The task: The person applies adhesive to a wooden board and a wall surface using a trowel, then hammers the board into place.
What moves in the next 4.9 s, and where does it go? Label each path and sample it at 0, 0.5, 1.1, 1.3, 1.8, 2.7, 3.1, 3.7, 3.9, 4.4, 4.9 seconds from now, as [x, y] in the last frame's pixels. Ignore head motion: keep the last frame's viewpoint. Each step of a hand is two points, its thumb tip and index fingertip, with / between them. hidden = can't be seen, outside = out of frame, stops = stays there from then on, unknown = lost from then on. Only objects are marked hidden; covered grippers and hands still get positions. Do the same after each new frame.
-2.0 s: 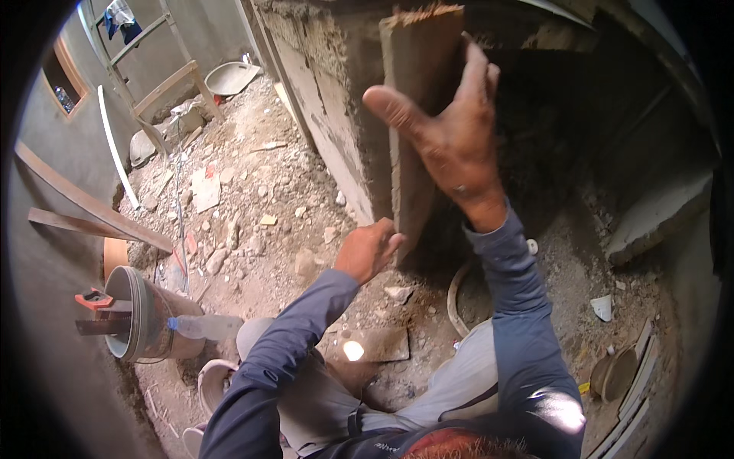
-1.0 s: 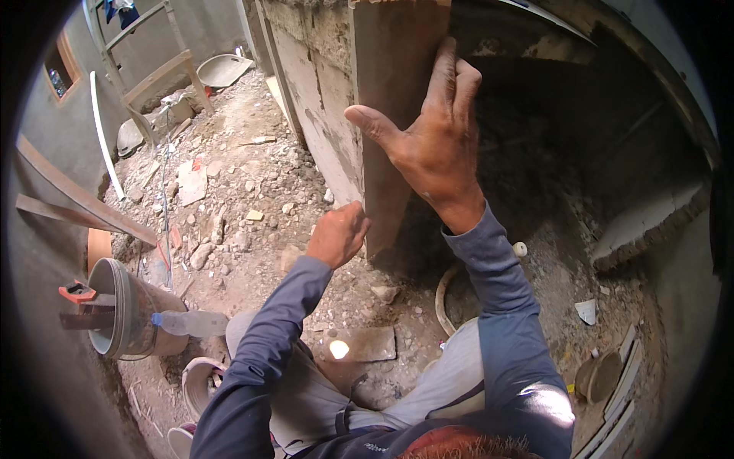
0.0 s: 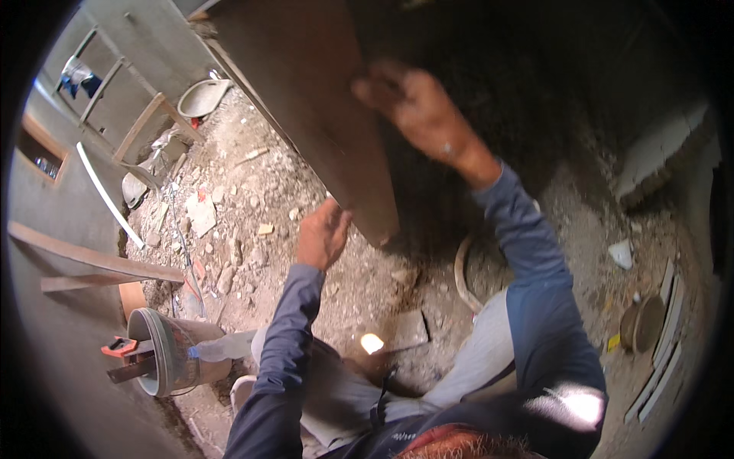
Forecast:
long wooden board: [338, 143] [347, 132] [358, 126] [359, 124] [356, 121] [356, 122] [349, 120] [354, 172] [355, 164] [330, 151] [334, 137]
left hand: [348, 216]/[344, 204] [356, 210]/[343, 207] [355, 211]/[348, 202] [359, 211]/[350, 202] [359, 209]/[347, 204] [357, 201]/[351, 192] [354, 202]/[342, 204] [347, 192]/[344, 188] [347, 189]/[341, 184] [341, 195]/[335, 189] [352, 171]/[298, 138]
right hand: [359, 90]/[365, 83] [359, 89]/[359, 76] [367, 80]/[366, 70] [373, 75]/[371, 62] [370, 73]/[370, 58] [364, 75]/[366, 69] [359, 73]/[365, 68] [342, 68]/[348, 68] [343, 65]/[354, 66] [331, 94]/[342, 63] [339, 96]/[349, 73]

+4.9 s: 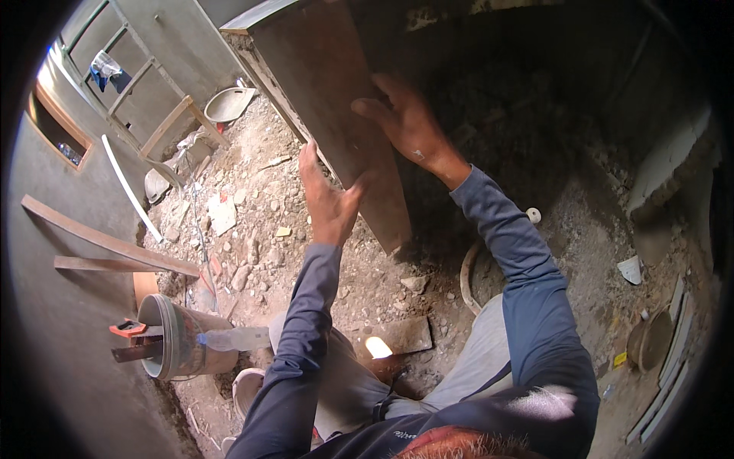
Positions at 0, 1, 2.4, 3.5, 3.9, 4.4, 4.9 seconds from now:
long wooden board: [350, 143] [354, 134] [352, 134] [359, 143] [335, 177] [296, 211] [287, 211]
left hand: [365, 175]/[318, 143] [374, 165]/[319, 139] [372, 164]/[340, 143] [374, 169]/[321, 139] [360, 221]/[349, 206] [319, 245]/[295, 225] [318, 243]/[295, 226]
right hand: [354, 106]/[364, 87] [368, 135]/[367, 107] [368, 139]/[367, 113] [373, 138]/[373, 119] [366, 198]/[377, 182] [314, 232]/[315, 214] [310, 231]/[315, 221]

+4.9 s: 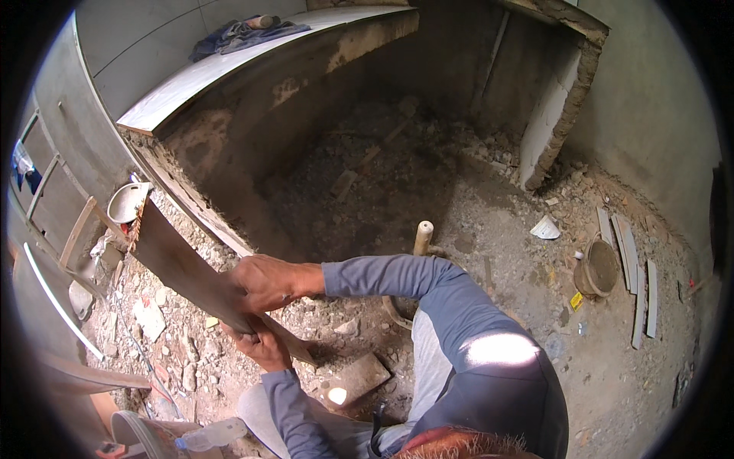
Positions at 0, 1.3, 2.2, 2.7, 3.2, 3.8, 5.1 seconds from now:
long wooden board: [212, 293] [252, 338] [248, 359] [260, 359] [308, 343] [290, 355] [287, 357]
metal pincers with black and yellow handles: hidden outside outside outside outside outside [167, 402]
left hand: [248, 315]/[223, 306] [211, 366]/[225, 381] outside outside outside outside [176, 418]/[176, 410]
right hand: [238, 304]/[239, 295] [249, 323]/[249, 322] [257, 342]/[264, 345] [270, 341]/[275, 339] [285, 338]/[284, 332] [258, 332]/[259, 329] [219, 357]/[226, 363]

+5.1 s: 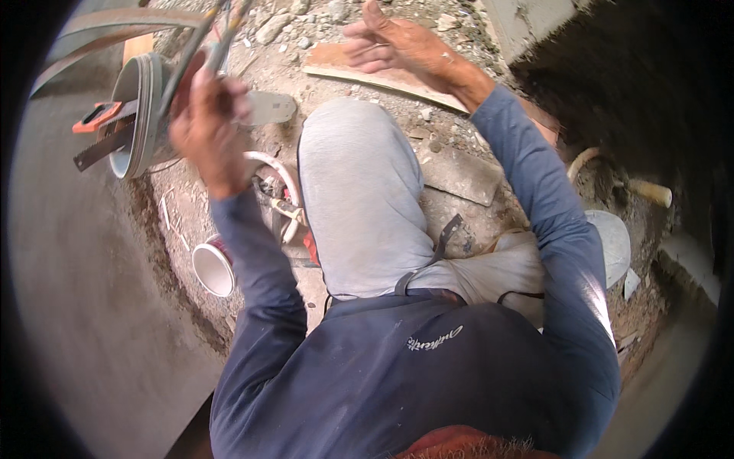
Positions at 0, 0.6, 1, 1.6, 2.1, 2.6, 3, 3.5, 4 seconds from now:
long wooden board: [430, 88] [430, 88] [422, 68] outside outside outside outside hidden hidden
metal pincers with black and yellow handles: [212, 40] [425, 55] [442, 61] outside outside outside outside outside outside
left hand: [207, 75]/[219, 61] [336, 75]/[343, 84] [330, 50]/[334, 53] [202, 1]/[218, 5] outside/[234, 22] outside/[231, 1] unknown
right hand: [379, 16]/[360, 32] [420, 59]/[418, 51] [434, 88]/[437, 65] [373, 51]/[378, 31] outside [388, 16]/[383, 10] [407, 52]/[389, 29] [434, 29]/[427, 8] [456, 17]/outside

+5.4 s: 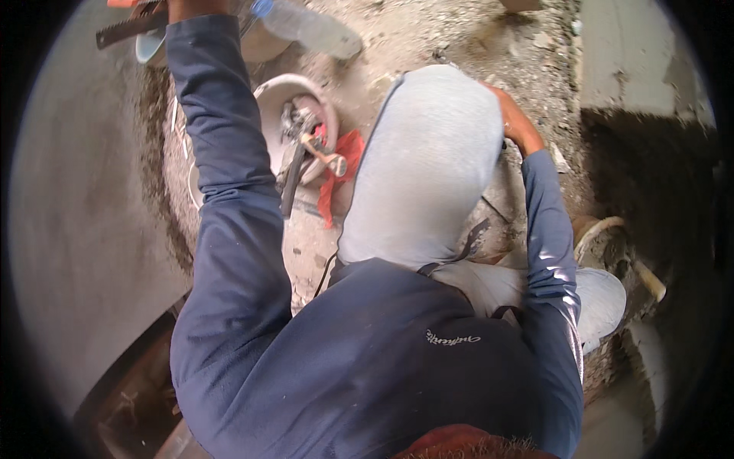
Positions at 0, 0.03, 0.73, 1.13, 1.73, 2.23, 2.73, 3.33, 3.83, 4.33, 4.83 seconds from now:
long wooden board: [522, 5] [516, 3] [372, 65] [372, 65] [372, 65] [375, 45] outside outside outside outside outside
metal pincers with black and yellow handles: [442, 57] [440, 57] hidden hidden hidden hidden [461, 90] stops
flat-bladed scraper trowel: [278, 180] [278, 180] [277, 191] [190, 200] [458, 47] outside outside hidden outside hidden hidden
right hand: [470, 101]/[469, 89] [466, 99]/[464, 87] [469, 68]/[469, 61] [523, 43]/[514, 44] [493, 23]/[480, 29] [489, 7]/outside [506, 28]/[499, 22] unknown

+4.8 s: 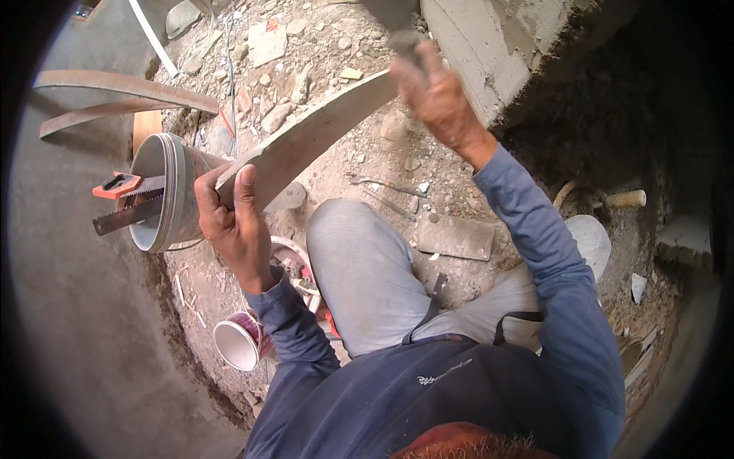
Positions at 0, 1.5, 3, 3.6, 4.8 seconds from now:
long wooden board: [327, 124] [253, 145] [243, 129] [247, 131] [310, 126]
flat-bladed scraper trowel: [401, 32] [234, 166] [320, 91] [239, 85] hidden
left hand: [243, 170]/[234, 171] [123, 202]/[142, 189] [111, 150]/[143, 137] [91, 178]/[118, 114] [87, 269]/[97, 253]
right hand: [383, 82]/[394, 78] [274, 194]/[282, 163] [340, 107]/[352, 89] [270, 106]/[286, 79] [417, 98]/[385, 105]

